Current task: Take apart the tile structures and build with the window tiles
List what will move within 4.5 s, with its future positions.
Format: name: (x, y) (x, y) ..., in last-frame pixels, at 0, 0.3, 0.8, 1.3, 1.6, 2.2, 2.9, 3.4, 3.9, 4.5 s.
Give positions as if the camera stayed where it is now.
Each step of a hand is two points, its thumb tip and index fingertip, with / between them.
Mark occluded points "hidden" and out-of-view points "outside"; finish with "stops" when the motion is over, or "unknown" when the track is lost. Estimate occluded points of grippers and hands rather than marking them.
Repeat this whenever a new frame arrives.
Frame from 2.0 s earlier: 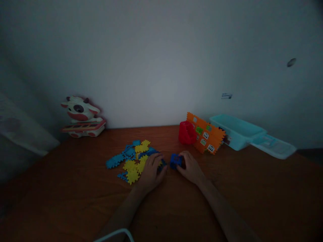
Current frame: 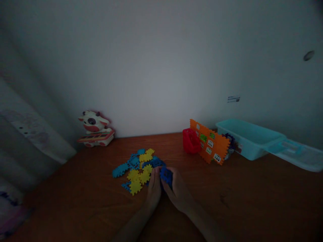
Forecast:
dark blue tile cube: (167, 177) (161, 179) (165, 179) (154, 174) (169, 181) (143, 166) (137, 168) stops
orange window tile panel: (209, 143) (209, 143) (209, 143) (209, 143) (209, 143) (209, 143) (207, 142) (221, 138) (182, 149) (166, 175)
left hand: (157, 168)/(163, 169) (152, 165)/(159, 165) (169, 176)/(169, 169) (156, 168)/(161, 169) (160, 171)/(173, 174) (149, 161)/(145, 155) (169, 191)/(175, 185) (168, 185)/(172, 185) (145, 166)/(144, 154) (165, 173)/(165, 169)
right hand: (164, 179)/(166, 167) (163, 189)/(161, 170) (165, 190)/(164, 168) (181, 163)/(183, 159) (172, 179)/(172, 164) (177, 170)/(176, 161) (209, 154)/(210, 152) (221, 154)/(218, 152) (190, 164)/(185, 166) (171, 176)/(178, 165)

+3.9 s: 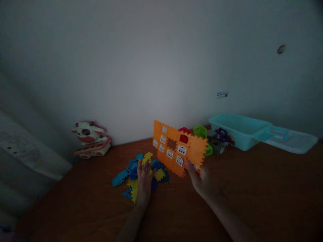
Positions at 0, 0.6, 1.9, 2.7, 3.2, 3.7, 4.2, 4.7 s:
orange window tile panel: (178, 149) (165, 177) (158, 180) (159, 182) (161, 182) (159, 182) (159, 183) (163, 186)
left hand: (143, 170)/(142, 159) (164, 176)/(164, 171) (161, 177)/(159, 170) (157, 172)/(157, 167) (157, 172)/(159, 166) (153, 167)/(157, 170) (158, 174)/(157, 170) (170, 187)/(165, 176)
right hand: (187, 163)/(183, 165) (171, 177)/(176, 165) (162, 200)/(164, 170) (161, 196)/(162, 174) (165, 184)/(167, 178) (168, 185)/(161, 176) (165, 198)/(164, 173) (167, 200)/(166, 188)

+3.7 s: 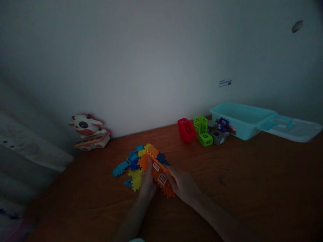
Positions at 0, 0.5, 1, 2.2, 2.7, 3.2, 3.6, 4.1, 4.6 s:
orange window tile panel: (158, 171) (159, 172) (162, 175) (170, 175) (173, 173) (169, 177) (169, 179) (168, 181) (176, 168)
left hand: (152, 158)/(156, 160) (157, 164)/(156, 161) (168, 176)/(164, 166) (175, 176)/(170, 163) (169, 183)/(174, 173) (159, 195)/(165, 188) (160, 191)/(164, 188) (156, 197)/(161, 184) unknown
right hand: (167, 174)/(160, 166) (164, 187)/(163, 163) (167, 188)/(165, 177) (162, 195)/(170, 161) (167, 172)/(170, 164) (166, 183)/(167, 169) (168, 183)/(166, 170) (167, 181)/(168, 171) (173, 171)/(173, 162)

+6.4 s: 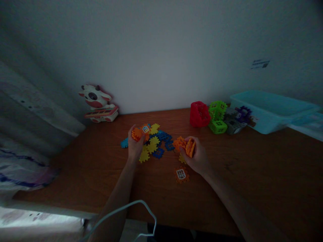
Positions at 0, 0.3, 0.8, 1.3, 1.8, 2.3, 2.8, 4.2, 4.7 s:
orange window tile panel: (186, 146) (186, 147) (186, 147) (190, 146) (195, 144) (198, 144) (200, 146) (200, 147) (186, 150)
orange tile with white window: (181, 175) (181, 175) (181, 175) (181, 175) (181, 175) (181, 175) (181, 175) (148, 133) hidden
left hand: (145, 134)/(135, 126) (144, 134)/(136, 126) (147, 133)/(138, 128) (172, 153)/(167, 137) (154, 134)/(151, 131) (140, 134)/(140, 131) (174, 164)/(174, 146) (157, 141)/(157, 136) (189, 167)/(184, 145)
right hand: (181, 147)/(186, 141) (182, 147)/(186, 140) (182, 147)/(186, 141) (184, 143)/(188, 139) (183, 143)/(187, 138) (205, 131)/(199, 135) (199, 134)/(201, 137) (199, 134)/(201, 138) (191, 136)/(186, 140)

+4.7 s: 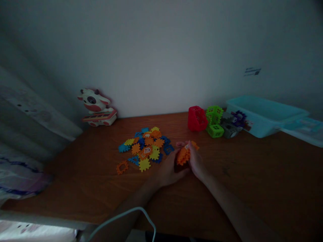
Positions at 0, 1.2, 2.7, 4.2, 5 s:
orange window tile panel: (185, 155) (181, 163) (130, 138) (130, 154) (130, 154)
red tile structure: (197, 119) (197, 119) (197, 119) (186, 132) (179, 146)
left hand: (187, 171)/(182, 149) (177, 171)/(181, 160) (139, 136)/(127, 130) (164, 155)/(169, 151) (177, 160)/(170, 146)
right hand: (189, 141)/(184, 144) (177, 164)/(172, 155) (174, 159)/(172, 146) (193, 137)/(196, 138) (189, 145)/(186, 136)

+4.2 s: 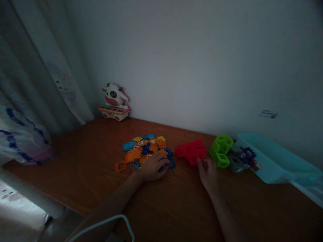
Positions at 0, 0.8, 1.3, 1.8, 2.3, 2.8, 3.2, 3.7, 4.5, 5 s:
red tile structure: (192, 151) (183, 164) (185, 172) (183, 164) (179, 165) (179, 164) (180, 169) (177, 176) (179, 169) (195, 162)
left hand: (166, 167)/(171, 165) (178, 177)/(174, 160) (176, 180)/(174, 166) (172, 159)/(173, 159) (174, 165)/(172, 157) (177, 171)/(175, 158) (176, 170)/(174, 160) (171, 163)/(173, 174) (172, 165)/(172, 157) (159, 145)/(162, 145)
right hand: (198, 159)/(200, 161) (193, 166)/(191, 155) (200, 164)/(194, 159) unknown

